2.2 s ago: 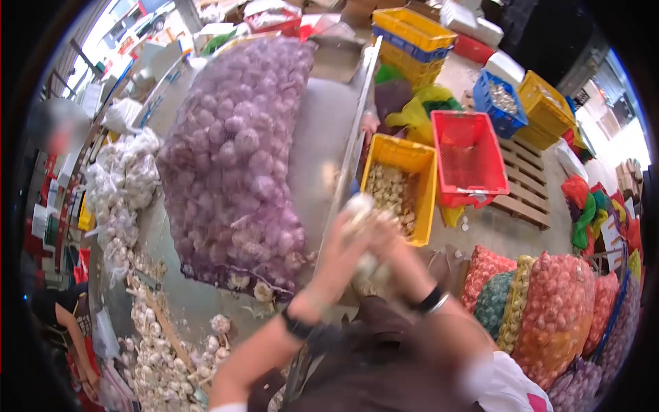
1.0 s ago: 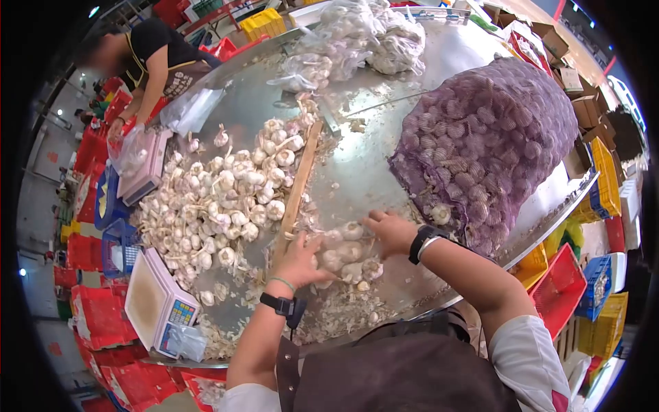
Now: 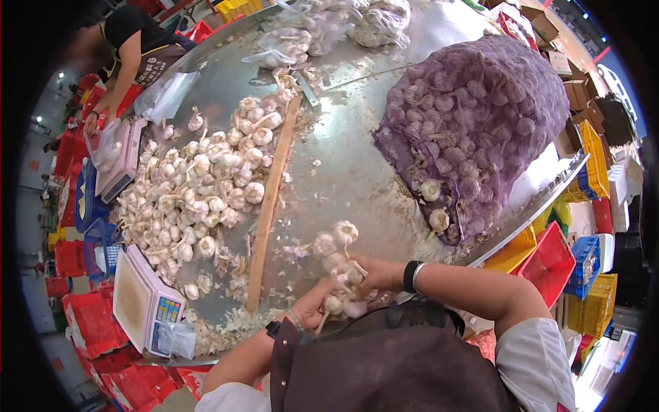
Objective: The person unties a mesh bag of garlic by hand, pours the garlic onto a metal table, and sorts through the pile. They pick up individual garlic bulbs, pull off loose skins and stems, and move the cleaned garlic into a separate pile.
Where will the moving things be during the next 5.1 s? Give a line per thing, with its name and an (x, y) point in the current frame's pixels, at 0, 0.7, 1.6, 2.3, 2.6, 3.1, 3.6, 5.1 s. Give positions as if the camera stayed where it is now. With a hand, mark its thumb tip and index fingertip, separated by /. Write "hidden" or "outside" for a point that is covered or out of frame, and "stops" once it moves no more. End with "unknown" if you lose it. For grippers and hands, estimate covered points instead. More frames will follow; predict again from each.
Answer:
purple mesh bag of garlic: (474, 132) (474, 132) (474, 132) (474, 132) (474, 132) (474, 132) (474, 132) (470, 113)
handful of garlic bulbs: (343, 276) (446, 272) hidden hidden hidden hidden hidden hidden
small handful of garlic and skins: hidden (387, 255) hidden (365, 296) (382, 286) (521, 274) hidden hidden
left hand: (338, 277)/(351, 278) (437, 246)/(445, 254) (410, 212)/(405, 196) (368, 292)/(366, 286) (392, 262)/(391, 259) (514, 248)/(514, 226) (538, 206)/(535, 198) (421, 164)/(420, 169)
right hand: (352, 300)/(345, 269) (444, 293)/(445, 231) (537, 268)/(536, 262) (378, 304)/(367, 283) (390, 298)/(378, 267) (530, 284)/(520, 243) (563, 264)/(556, 258) (570, 121)/(568, 132)

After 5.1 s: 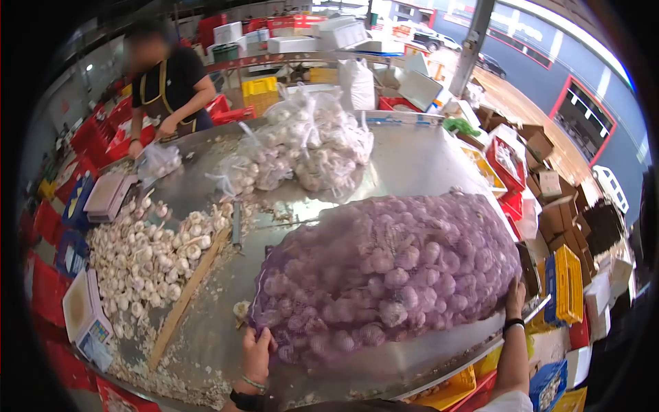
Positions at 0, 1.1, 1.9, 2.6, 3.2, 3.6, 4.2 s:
purple mesh bag of garlic: (386, 273) (351, 269) (401, 289) (389, 279) (433, 280) (435, 288) (446, 270)
left hand: (266, 329)/(267, 332) (374, 336)/(370, 332) (393, 366)/(399, 352) (413, 339)/(404, 332) (482, 350)/(478, 342) (450, 372)/(429, 362) (456, 292)/(452, 289)
right hand: (515, 277)/(513, 287) (368, 189)/(370, 199) (403, 219)/(406, 224) (428, 241)/(414, 243) (477, 252)/(473, 259) (505, 285)/(502, 266) (489, 283)/(504, 256)

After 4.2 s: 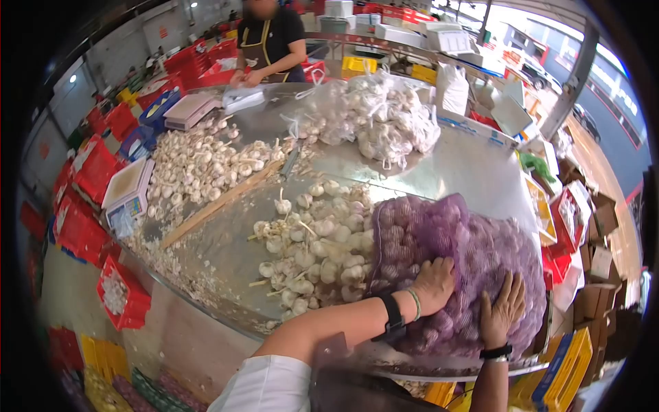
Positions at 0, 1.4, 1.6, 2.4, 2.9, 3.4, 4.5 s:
purple mesh bag of garlic: (458, 276) (445, 286) stops
left hand: (447, 283)/(446, 280) (380, 223)/(381, 221) (364, 230)/(370, 225) (247, 254)/(265, 243) (211, 279)/(229, 262) (251, 235)/(261, 224) (290, 207)/(299, 206)
right hand: (486, 294)/(513, 273) (344, 264)/(364, 276) (339, 260)/(353, 276) (253, 271)/(273, 268) (196, 290)/(220, 279) (222, 294)/(236, 282) (311, 204)/(318, 207)

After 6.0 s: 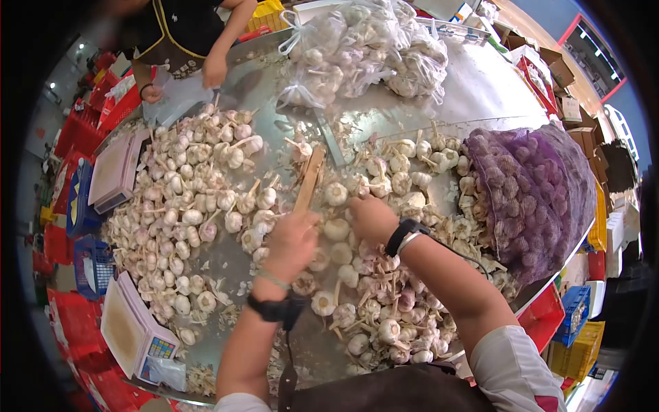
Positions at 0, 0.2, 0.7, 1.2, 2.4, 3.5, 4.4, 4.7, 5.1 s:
handful of white garlic bulbs: hidden hidden hidden hidden hidden hidden (516, 365) (486, 386) (480, 411)
garlic bulb: (358, 186) (378, 197) hidden hidden hidden hidden hidden hidden hidden
left hand: (312, 232)/(317, 216) (343, 238)/(348, 225) (287, 256)/(293, 246) (336, 288)/(334, 268) (291, 237)/(285, 217) (351, 211)/(355, 189) (349, 253)/(340, 232) (426, 342)/(424, 310) outside/(499, 400)
right hand: (356, 223)/(354, 209) (382, 201)/(373, 185) (427, 254)/(425, 243) (417, 257)/(411, 242) (334, 298)/(326, 289) (403, 169)/(400, 164) (537, 352)/(518, 340) (507, 371)/(493, 365) (495, 406)/(488, 388)

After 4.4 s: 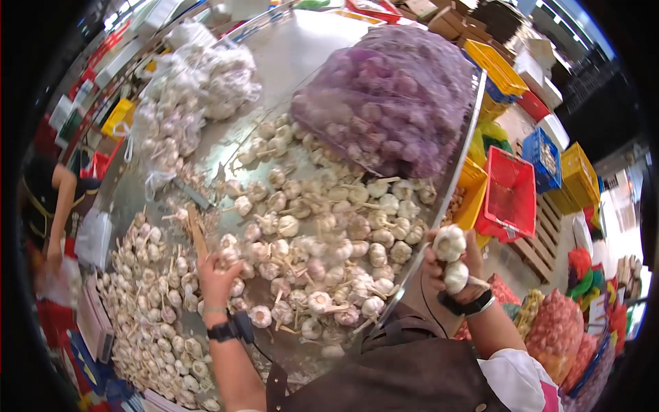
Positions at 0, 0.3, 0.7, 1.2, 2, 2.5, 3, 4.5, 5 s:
handful of white garlic bulbs: (452, 257) (444, 296) (471, 320) (491, 248) hidden hidden hidden hidden hidden
left hand: (239, 266)/(226, 255) (317, 296)/(305, 270) (463, 336)/(476, 299) (446, 305)/(450, 286) (327, 314)/(329, 281) (279, 281)/(276, 260) (315, 271)/(310, 263) (297, 361)/(317, 352) (300, 343)/(339, 333)
right hand: (469, 228)/(429, 233) (460, 266)/(427, 273) (490, 302)/(459, 293) (515, 254)/(499, 234) (355, 275)/(340, 227) (353, 340)/(339, 312) (339, 200)/(342, 197) (339, 261)/(351, 255) (332, 384)/(308, 355)

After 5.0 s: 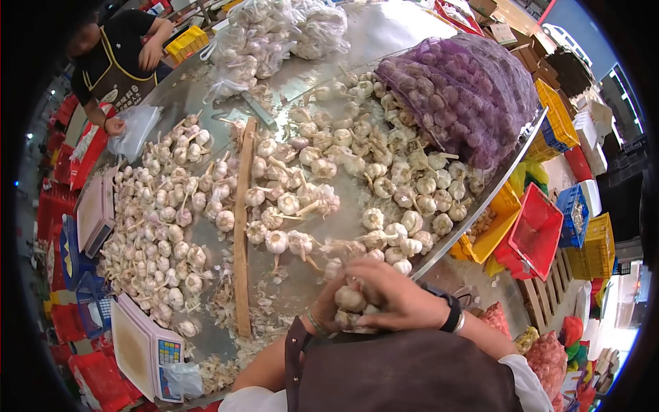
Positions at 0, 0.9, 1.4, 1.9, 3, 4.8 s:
white garlic bulb: hidden hidden (289, 278) (317, 265) hidden hidden
white garlic bulb: hidden (394, 230) (395, 229) (407, 219) hidden hidden
handful of garlic bulbs: hidden hidden hidden hidden (384, 265) (342, 259)
left hand: (334, 266)/(374, 272) (285, 253)/(287, 235) (290, 261)/(290, 258) (323, 272)/(319, 255) (152, 240)/(151, 236) (305, 240)/(345, 238)
right hand: (361, 318)/(350, 272) (426, 235)/(424, 213) (402, 235)/(394, 222) (410, 227)/(413, 214) (395, 277)/(399, 261) (369, 242)/(365, 215)

